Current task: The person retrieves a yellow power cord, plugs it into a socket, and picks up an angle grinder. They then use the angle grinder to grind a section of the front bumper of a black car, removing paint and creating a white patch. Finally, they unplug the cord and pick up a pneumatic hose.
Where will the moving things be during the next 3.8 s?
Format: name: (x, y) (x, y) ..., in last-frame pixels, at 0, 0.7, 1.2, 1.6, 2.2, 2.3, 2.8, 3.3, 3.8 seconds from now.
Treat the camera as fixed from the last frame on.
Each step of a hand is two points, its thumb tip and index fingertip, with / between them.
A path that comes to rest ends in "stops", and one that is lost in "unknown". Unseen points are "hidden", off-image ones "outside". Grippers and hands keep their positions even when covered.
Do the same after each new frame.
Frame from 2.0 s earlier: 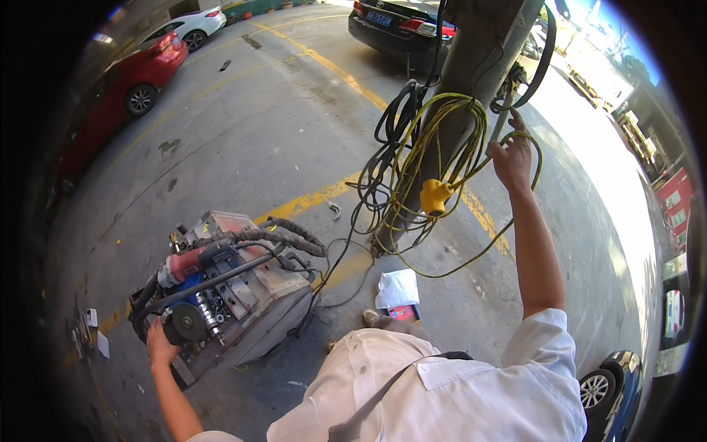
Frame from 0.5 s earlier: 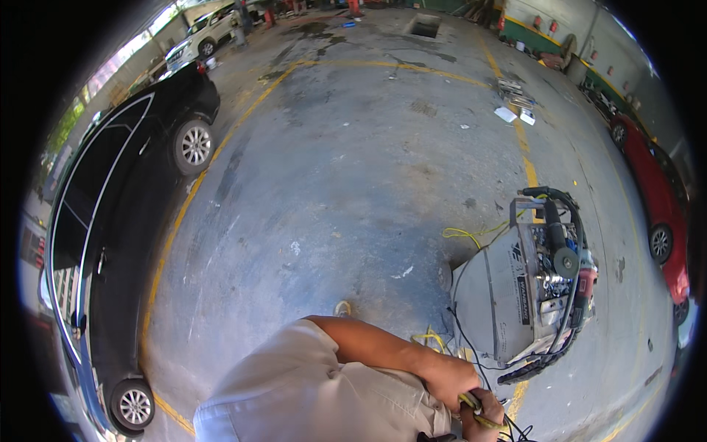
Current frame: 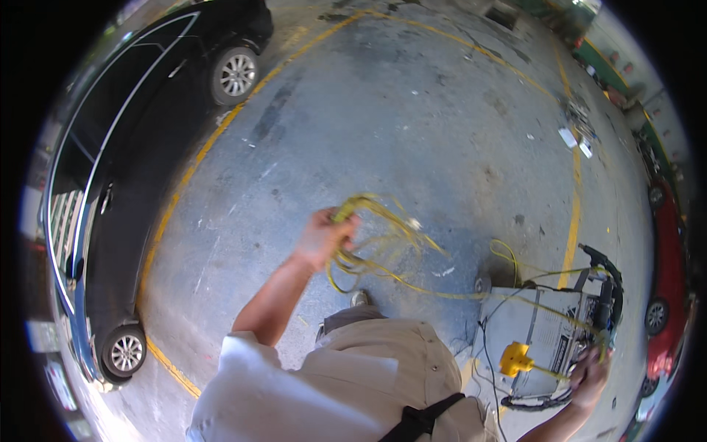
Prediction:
yellow extension cord: (365, 238) (261, 46) (313, 21) outside outside outside outside outside outside
left hand: (357, 219)/(355, 221) (230, 73)/(231, 74) (318, 10)/(309, 10) outside outside outside outside outside outside
right hand: (601, 351)/(588, 360) (566, 64)/(575, 58) (332, 28)/(325, 22) outside outside outside outside outside outside

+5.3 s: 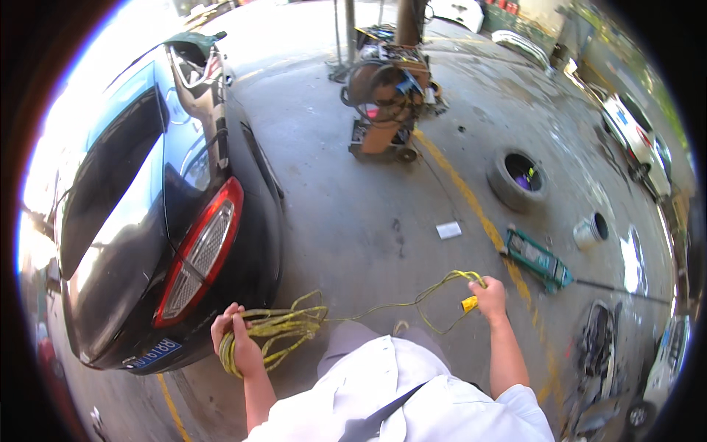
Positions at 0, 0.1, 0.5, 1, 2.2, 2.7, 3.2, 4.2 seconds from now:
yellow extension cord: (274, 329) (274, 325) (282, 311) (295, 223) (261, 64) (260, 47) (249, 37) (257, 40)
left hand: (236, 317)/(228, 313) (234, 315)/(227, 311) (251, 304)/(245, 303) (277, 222)/(271, 222) (275, 51)/(273, 48) (255, 35)/(253, 34) (244, 24)/(243, 23) (253, 37)/(252, 38)
right hand: (473, 286)/(477, 290) (457, 259)/(464, 263) (375, 206)/(383, 204) (329, 162)/(333, 162) (309, 42)/(309, 44) (315, 39)/(315, 42) (343, 42)/(344, 43) (331, 53)/(332, 54)

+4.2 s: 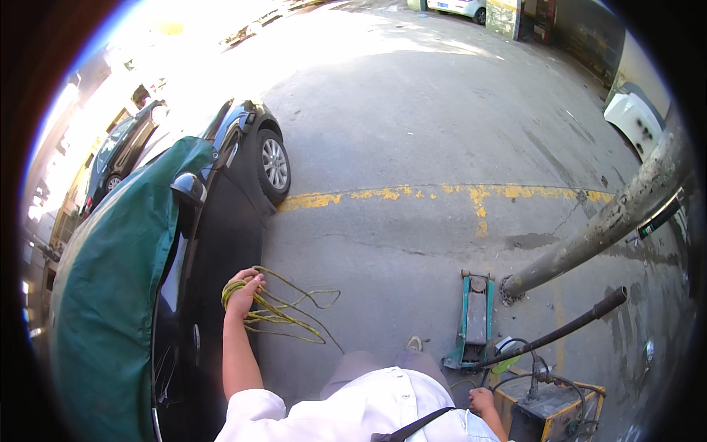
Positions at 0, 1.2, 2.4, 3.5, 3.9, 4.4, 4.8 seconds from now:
yellow extension cord: (271, 304) (303, 84) (314, 41) (275, 35) (269, 35) (262, 32) (245, 40)
left hand: (258, 277)/(258, 271) (292, 84)/(296, 82) (318, 34)/(322, 38) (280, 26)/(278, 27) (270, 42)/(265, 42) (281, 72)/(283, 74) (277, 77)/(282, 75)
right hand: (470, 392)/(469, 395) (421, 134)/(423, 136) (321, 44)/(317, 45) (278, 21)/(270, 27) (266, 18)/(265, 20) (260, 14)/(259, 15) (240, 29)/(239, 30)

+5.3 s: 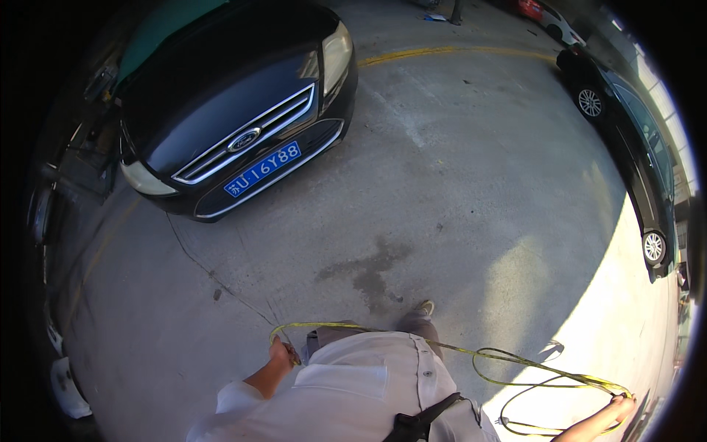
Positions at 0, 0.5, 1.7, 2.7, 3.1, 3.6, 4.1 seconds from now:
yellow extension cord: (547, 385) (623, 195) (523, 6) outside outside outside outside
left hand: (276, 334)/(286, 347) (380, 230)/(395, 236) (436, 70)/(429, 75) outside outside outside outside
right hand: (635, 397)/(633, 393) (665, 200)/(662, 197) outside outside outside outside/(469, 0) outside

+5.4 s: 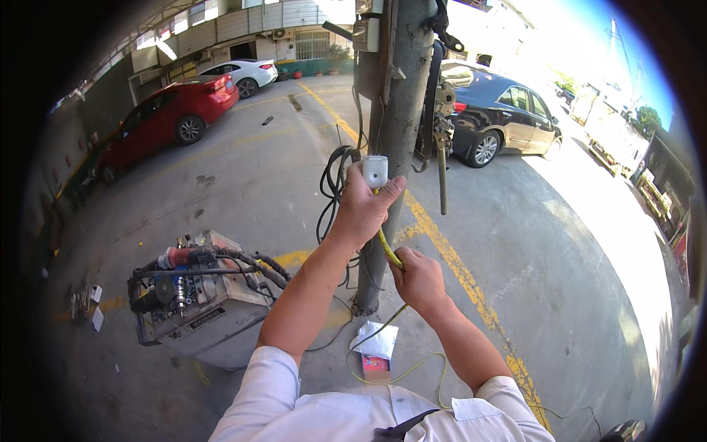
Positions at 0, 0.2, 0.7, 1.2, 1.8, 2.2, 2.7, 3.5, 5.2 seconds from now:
yellow extension cord: (389, 252) (377, 236) (325, 160) (344, 131) (348, 136) (366, 182) (353, 231) (353, 231) hidden
left hand: (400, 180)/(381, 175) (390, 150)/(354, 135) outside/(335, 5) outside outside (385, 1)/outside (348, 339)/(347, 342) (151, 318)/(146, 293) unknown
right hand: (390, 259)/(400, 262) (376, 249)/(391, 245) (416, 260)/(430, 238) (458, 412)/(466, 412) (435, 408)/(441, 411) (457, 369)/(460, 371) (458, 363)/(460, 363) (422, 387)/(422, 389) (267, 387)/(267, 384)

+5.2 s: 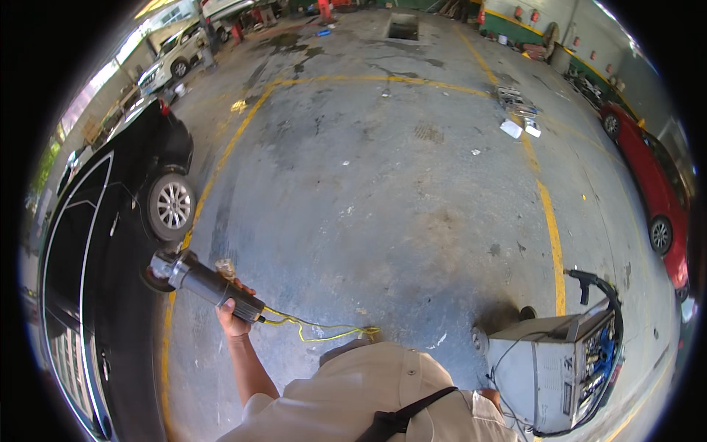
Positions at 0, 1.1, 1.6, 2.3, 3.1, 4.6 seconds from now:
black angle grinder: (202, 282) (194, 236) (182, 125) (185, 90) (168, 69) (113, 129)
left hand: (232, 301)/(230, 278) (207, 183)/(191, 194) (198, 100)/(189, 108) (198, 78)/(188, 84) (179, 67)/(176, 70) (119, 127)/(116, 131)
right hand: (473, 393)/(475, 392) (355, 131)/(359, 135) (295, 76)/(292, 83) (257, 66)/(257, 70) (176, 67)/(174, 71) (109, 119)/(109, 122)

